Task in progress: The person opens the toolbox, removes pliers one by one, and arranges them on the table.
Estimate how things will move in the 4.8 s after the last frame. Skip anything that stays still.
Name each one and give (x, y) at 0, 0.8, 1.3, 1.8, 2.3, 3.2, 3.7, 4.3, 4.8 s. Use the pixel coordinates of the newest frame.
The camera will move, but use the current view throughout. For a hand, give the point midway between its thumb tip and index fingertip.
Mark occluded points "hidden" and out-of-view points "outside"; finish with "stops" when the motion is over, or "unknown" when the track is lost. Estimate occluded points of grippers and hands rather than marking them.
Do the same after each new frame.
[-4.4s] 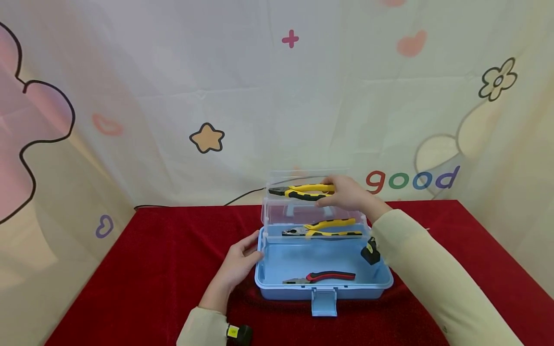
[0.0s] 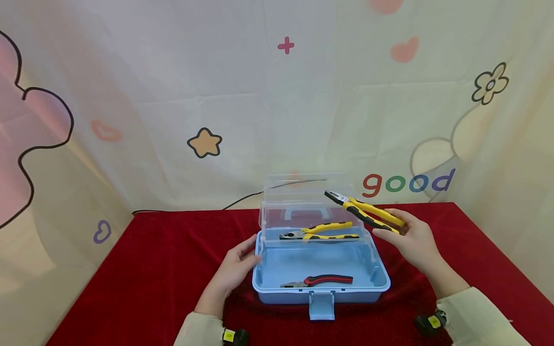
yellow and black pliers: (362, 210) (376, 216) (384, 220) (393, 222) (402, 225) (411, 232) (415, 236) (417, 243) (417, 246)
right hand: (376, 216) (390, 223) (396, 228) (404, 230) (413, 233) (423, 239) (423, 244) (424, 248) (425, 250)

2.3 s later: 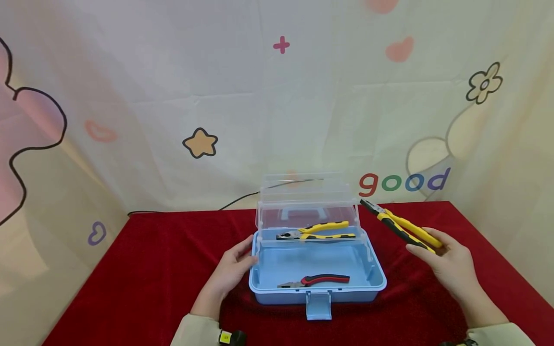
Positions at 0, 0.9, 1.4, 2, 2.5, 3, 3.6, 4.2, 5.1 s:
yellow and black pliers: (398, 224) (408, 231) (411, 235) (413, 241) (413, 245) (415, 247) (414, 249) (408, 253) (398, 256)
right hand: (409, 232) (419, 238) (419, 243) (420, 247) (421, 249) (423, 251) (422, 253) (414, 264) (402, 276)

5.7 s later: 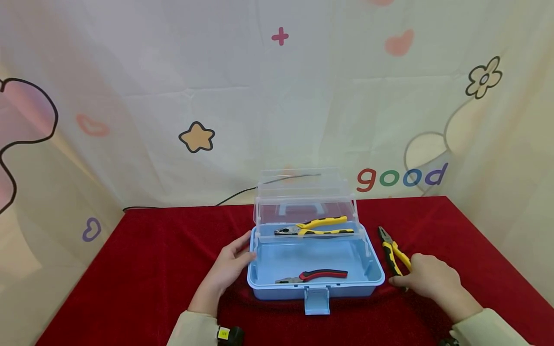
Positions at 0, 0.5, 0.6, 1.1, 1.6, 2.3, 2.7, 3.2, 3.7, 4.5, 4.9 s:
right hand: (395, 275) (396, 273) (396, 271) (394, 262) (392, 248) (384, 237) (379, 234) (369, 231) (358, 226) (336, 221) (329, 222)

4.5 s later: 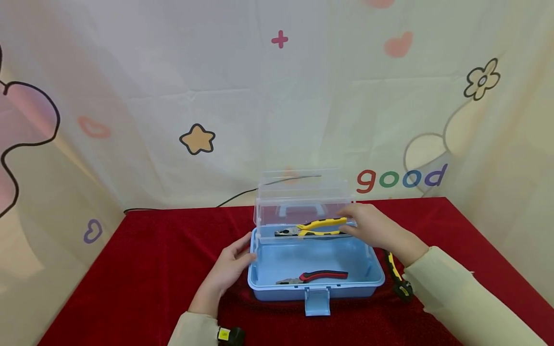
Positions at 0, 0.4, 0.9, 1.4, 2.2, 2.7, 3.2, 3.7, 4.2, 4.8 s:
right hand: (336, 222) (329, 223) (327, 225) (321, 223) (322, 222) (323, 223) (326, 226) stops

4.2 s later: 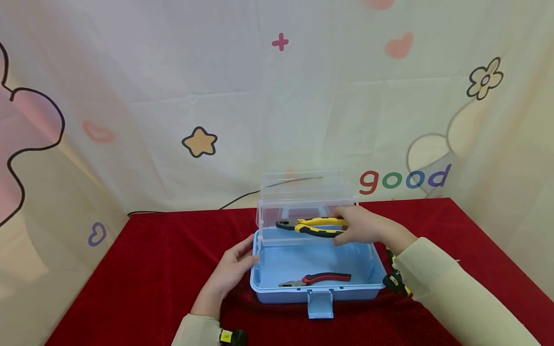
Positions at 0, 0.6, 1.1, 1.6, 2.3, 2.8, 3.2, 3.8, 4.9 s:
larger yellow and black pliers: (313, 227) (314, 228) (319, 228) (324, 227) (333, 226) (341, 228) (346, 231) (351, 233) (369, 228)
right hand: (330, 230) (331, 229) (337, 229) (343, 231) (351, 230) (358, 233) (362, 236) (366, 240) (381, 235)

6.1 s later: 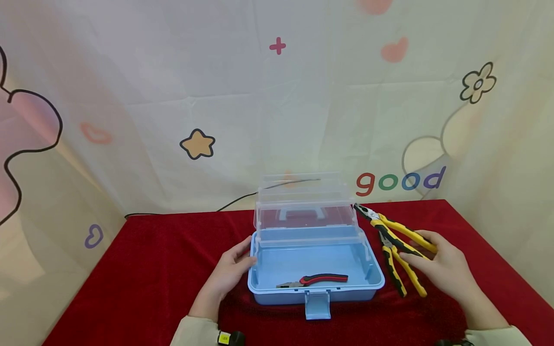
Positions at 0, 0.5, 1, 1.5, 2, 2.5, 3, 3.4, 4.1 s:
larger yellow and black pliers: (392, 230) (401, 233) (409, 235) (417, 237) (420, 240) (422, 244) (422, 247) (420, 248) (418, 250)
right hand: (401, 238) (409, 242) (414, 245) (422, 247) (426, 248) (428, 251) (429, 253) (428, 254) (424, 254)

